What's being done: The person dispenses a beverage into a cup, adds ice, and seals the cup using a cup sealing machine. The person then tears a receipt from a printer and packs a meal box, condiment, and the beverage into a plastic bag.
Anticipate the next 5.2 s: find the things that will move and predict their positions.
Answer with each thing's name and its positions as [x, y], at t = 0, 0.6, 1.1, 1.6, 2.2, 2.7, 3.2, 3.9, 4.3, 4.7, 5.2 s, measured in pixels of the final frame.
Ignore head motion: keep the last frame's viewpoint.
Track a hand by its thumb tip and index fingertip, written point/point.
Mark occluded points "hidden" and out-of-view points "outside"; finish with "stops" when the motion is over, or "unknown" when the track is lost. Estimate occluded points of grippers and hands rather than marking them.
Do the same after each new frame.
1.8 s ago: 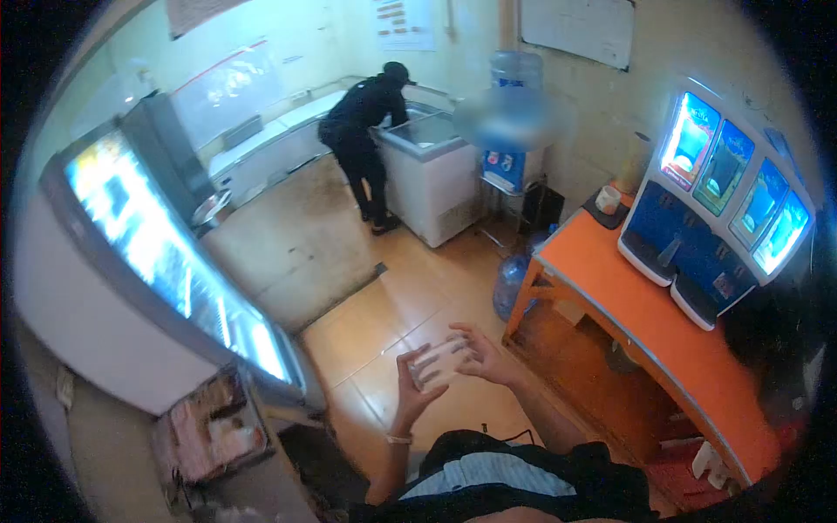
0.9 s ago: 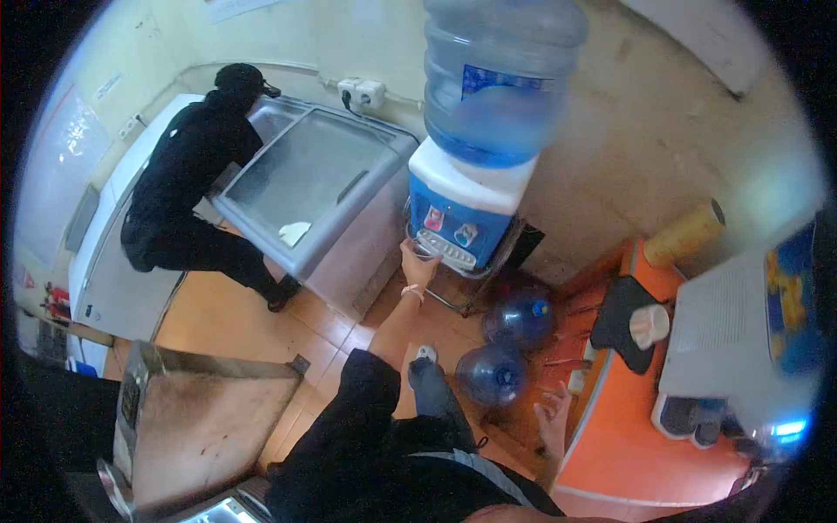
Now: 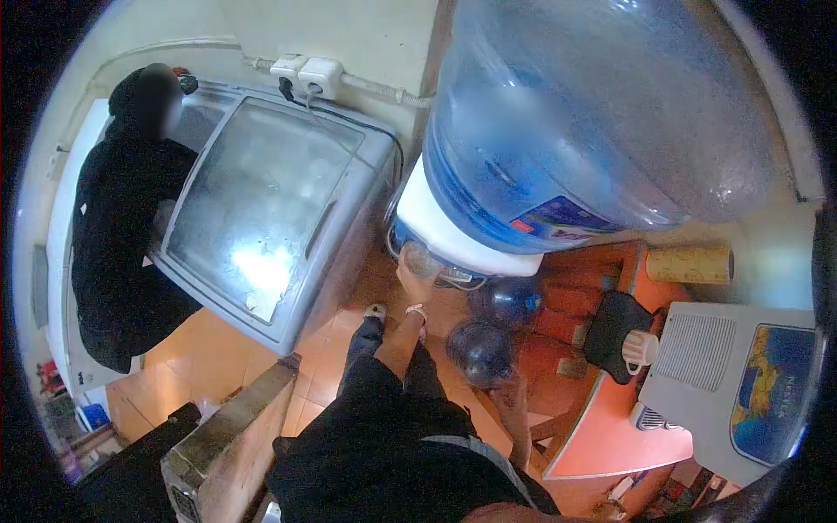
wide clear plastic drink cup: [421, 261] [409, 284] [241, 258] [208, 224] hidden hidden hidden hidden hidden hidden hidden
narrow clear plastic measuring cup: [670, 423] [670, 423] [670, 423] [670, 423] [670, 423] [671, 413] [685, 431] stops
left hand: [443, 267]/[404, 246] [431, 286]/[401, 264] [262, 257]/[213, 255] [260, 200]/[233, 193] [440, 340]/[405, 325] [586, 442]/[579, 429] [583, 464]/[574, 457] [565, 465]/[556, 462] [564, 464]/[555, 460] stops
right hand: [490, 393]/[514, 365] [499, 392]/[518, 365] [480, 360]/[497, 331] [477, 401]/[502, 382] [652, 451]/[650, 441] [678, 423]/[674, 420] [689, 429]/[700, 436] stops

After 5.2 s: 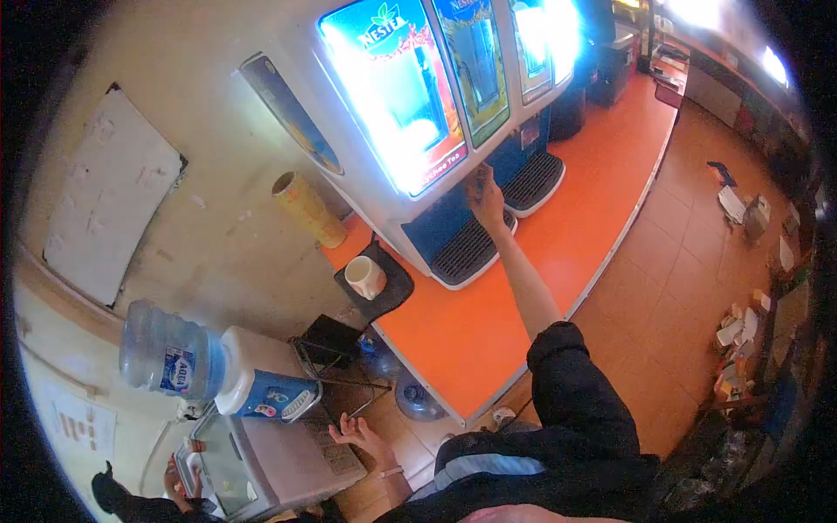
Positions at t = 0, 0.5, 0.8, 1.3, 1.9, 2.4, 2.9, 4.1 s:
narrow clear plastic measuring cup: [476, 187] [477, 187] [482, 183] [447, 257] [238, 466] [197, 482] [195, 479] [202, 481]
left hand: [360, 421]/[331, 426] [361, 420]/[332, 425] [359, 421]/[329, 426] [348, 436]/[323, 444] outside outside outside outside
right hand: [470, 183]/[481, 163] [471, 182]/[481, 160] [477, 183]/[490, 158] [456, 248]/[462, 214] [249, 461]/[232, 441] [206, 485]/[190, 472] [204, 475]/[193, 475] [205, 482]/[192, 475]

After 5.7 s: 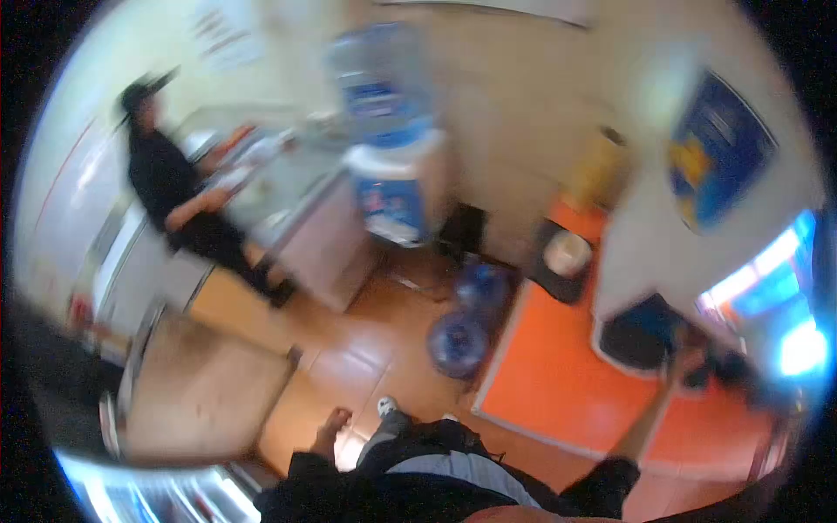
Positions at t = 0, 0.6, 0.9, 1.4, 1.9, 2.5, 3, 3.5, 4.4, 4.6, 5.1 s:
narrow clear plastic measuring cup: [684, 348] [690, 330] [687, 337] [688, 367] [577, 308] [382, 268] [342, 253] [324, 181] [288, 175] stops
left hand: [355, 410]/[358, 415] [369, 441]/[364, 440] [372, 436]/[369, 433] [373, 437]/[373, 435] [367, 430]/[360, 426] [295, 417]/[292, 418] [281, 394]/[280, 395] [268, 312]/[268, 315] [262, 299]/[262, 304] [258, 281]/[258, 284] [274, 313]/[273, 314]
right hand: [683, 331]/[700, 327] [691, 320]/[707, 319] [687, 327]/[700, 321] [684, 357]/[701, 354] [571, 312]/[592, 292] [378, 272]/[393, 251] [338, 258]/[351, 238] [320, 186]/[332, 169] [283, 181]/[290, 168] stops

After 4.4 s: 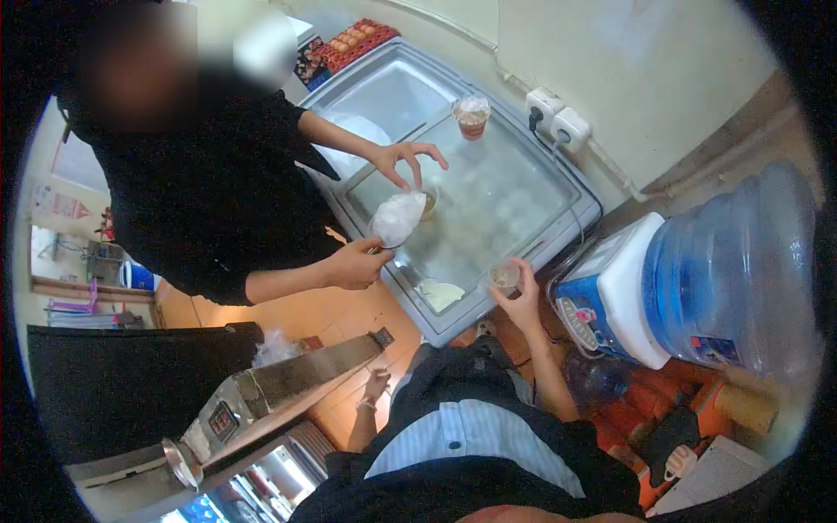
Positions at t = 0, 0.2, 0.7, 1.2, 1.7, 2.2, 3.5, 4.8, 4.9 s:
left hand: [390, 372]/[385, 369] [387, 350]/[384, 345] [400, 381]/[396, 375] [396, 360]/[391, 354] [399, 371]/[394, 366] [401, 365]/[395, 361] [401, 369]/[396, 365] stops

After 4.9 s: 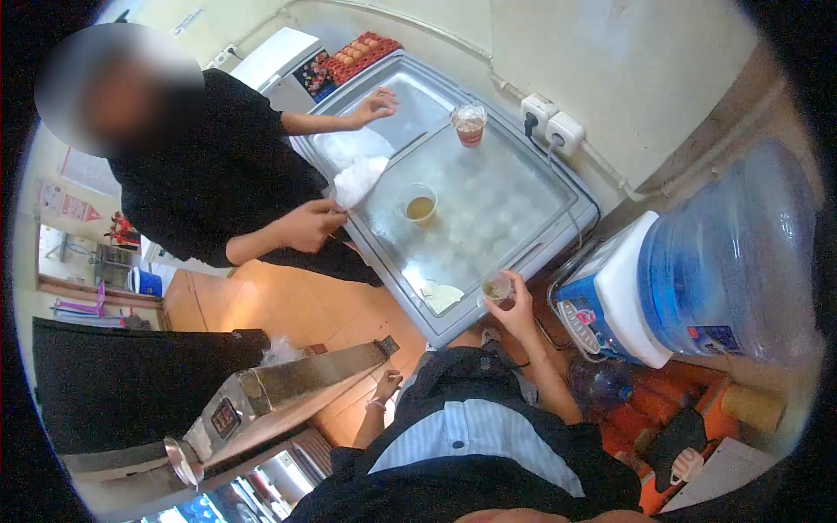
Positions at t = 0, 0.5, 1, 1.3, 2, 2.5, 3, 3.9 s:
narrow clear plastic measuring cup: [498, 289] [497, 285] [491, 283] [486, 281] [432, 195] [435, 191] [435, 188] [498, 241]
left hand: [403, 375]/[399, 371] [406, 378]/[401, 373] [412, 386]/[409, 381] [411, 389]/[408, 385] [392, 385]/[390, 381] [369, 358]/[368, 354] [363, 360]/[363, 355] [381, 348]/[375, 347]
right hand: [487, 301]/[500, 273] [487, 297]/[500, 268] [483, 293]/[493, 263] [476, 292]/[484, 261] [433, 206]/[422, 178] [439, 201]/[423, 176] [441, 197]/[416, 181] [482, 241]/[505, 219]

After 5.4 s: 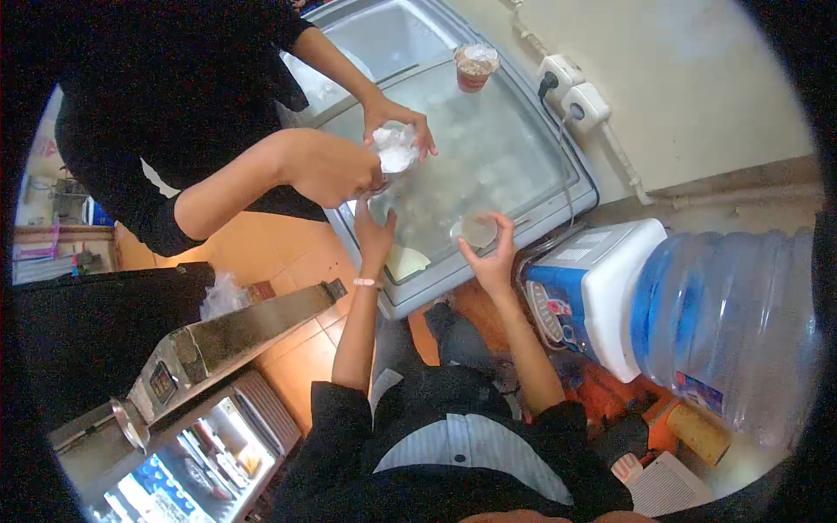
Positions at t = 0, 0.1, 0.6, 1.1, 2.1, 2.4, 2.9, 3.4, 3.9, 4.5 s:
wide clear plastic drink cup: [396, 146] [396, 146] [396, 146] [396, 146] [396, 146] [396, 147] [398, 188] [451, 431] outside outside
narrow clear plastic measuring cup: [475, 233] [474, 232] [474, 236] [485, 236] [482, 227] [472, 205] [405, 188] outside outside outside
left hand: [391, 207]/[374, 191] [386, 222]/[377, 205] [384, 243]/[375, 226] [384, 243]/[376, 228] [415, 178]/[367, 151] [417, 165]/[370, 127] [408, 215]/[382, 158] [447, 454]/[463, 425] outside outside
right hand: [461, 241]/[489, 214] [460, 240]/[487, 214] [460, 244]/[486, 217] [469, 245]/[495, 218] [464, 234]/[495, 209] [450, 206]/[493, 182] [397, 199]/[449, 168] outside outside outside

